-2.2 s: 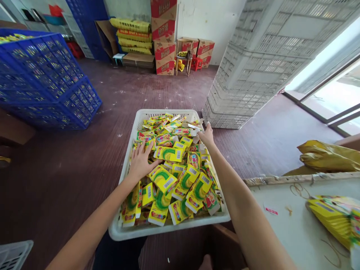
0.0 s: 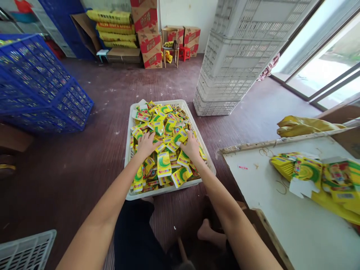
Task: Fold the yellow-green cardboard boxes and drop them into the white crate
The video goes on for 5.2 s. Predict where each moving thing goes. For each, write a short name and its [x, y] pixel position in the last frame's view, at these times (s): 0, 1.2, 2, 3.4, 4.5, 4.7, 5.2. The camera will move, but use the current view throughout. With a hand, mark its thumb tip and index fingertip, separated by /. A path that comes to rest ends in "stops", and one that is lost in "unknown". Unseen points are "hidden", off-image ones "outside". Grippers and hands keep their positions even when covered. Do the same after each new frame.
white crate filled with yellow-green boxes: [166, 147] [166, 147] [165, 143] [168, 148] [169, 139] [168, 142] [169, 137]
left hand: [161, 139]/[155, 133] [156, 157]/[155, 146] [128, 180]/[126, 175] [130, 179]/[130, 170] [131, 173]/[133, 167] [132, 172]/[133, 166] [149, 155]/[144, 143]

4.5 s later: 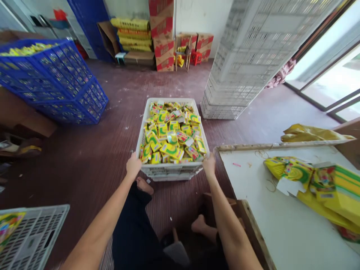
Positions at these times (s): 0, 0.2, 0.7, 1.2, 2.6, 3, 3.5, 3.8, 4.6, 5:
left hand: [137, 162]/[139, 157] [138, 161]/[139, 156] [154, 147]/[150, 137] [171, 131]/[168, 124] [158, 145]/[159, 136] [144, 142]/[143, 138] [148, 143]/[144, 144] [146, 142]/[145, 144] [148, 141]/[144, 139] [172, 153]/[171, 143]
right hand: [205, 159]/[204, 155] [205, 158]/[205, 153] [190, 162]/[197, 151] [179, 152]/[179, 143] [195, 116]/[198, 109] [194, 125]/[192, 117] [193, 127]/[192, 123] [193, 114]/[190, 110] [200, 139]/[203, 132] [198, 149]/[199, 140]

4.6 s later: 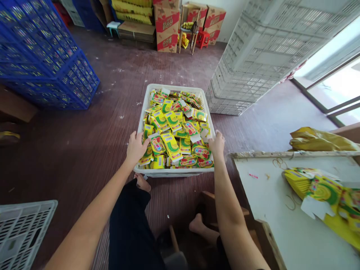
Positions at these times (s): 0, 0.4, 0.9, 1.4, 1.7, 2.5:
left hand: [148, 139]/[144, 134] [177, 154]/[176, 141] [179, 143]/[175, 128] [146, 140]/[147, 134] [152, 143]/[153, 134] [136, 151]/[134, 144]
right hand: [209, 138]/[212, 130] [206, 150]/[209, 140] [195, 137]/[197, 126] [205, 151]/[205, 142] [201, 153]/[202, 144] [208, 163]/[215, 152]

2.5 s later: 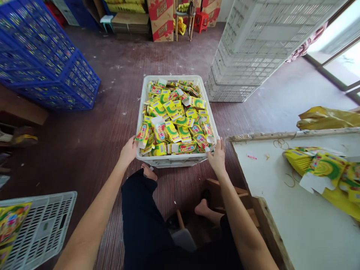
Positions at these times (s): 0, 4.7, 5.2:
white crate filled with yellow-green boxes: [176, 120] [177, 142] [178, 143]
left hand: [138, 142]/[136, 136] [148, 155]/[151, 150] [157, 162]/[156, 162]
right hand: [208, 149]/[214, 138] [205, 155]/[201, 151] [201, 156]/[202, 157]

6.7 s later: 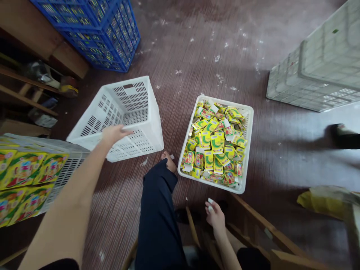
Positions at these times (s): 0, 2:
empty white plastic crate: [121, 120] [263, 158]
left hand: [131, 134]/[122, 132] [240, 206]/[237, 206]
right hand: [205, 203]/[205, 201] [248, 201]/[245, 205]

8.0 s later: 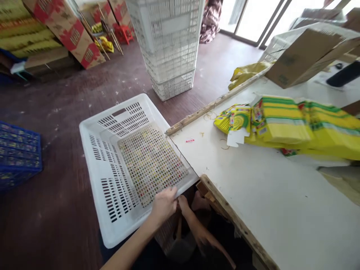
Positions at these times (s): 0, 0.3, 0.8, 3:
empty white plastic crate: [138, 165] [135, 170] [134, 176] [130, 171]
flat yellow-green cardboard box: [239, 124] [239, 124] [239, 124] [233, 102]
left hand: [173, 197]/[175, 196] [174, 192]/[173, 192] [174, 193]/[171, 190] [173, 190]/[171, 189]
right hand: [165, 197]/[165, 195] [174, 216]/[173, 216] [225, 254]/[218, 245] [230, 103]/[234, 98]

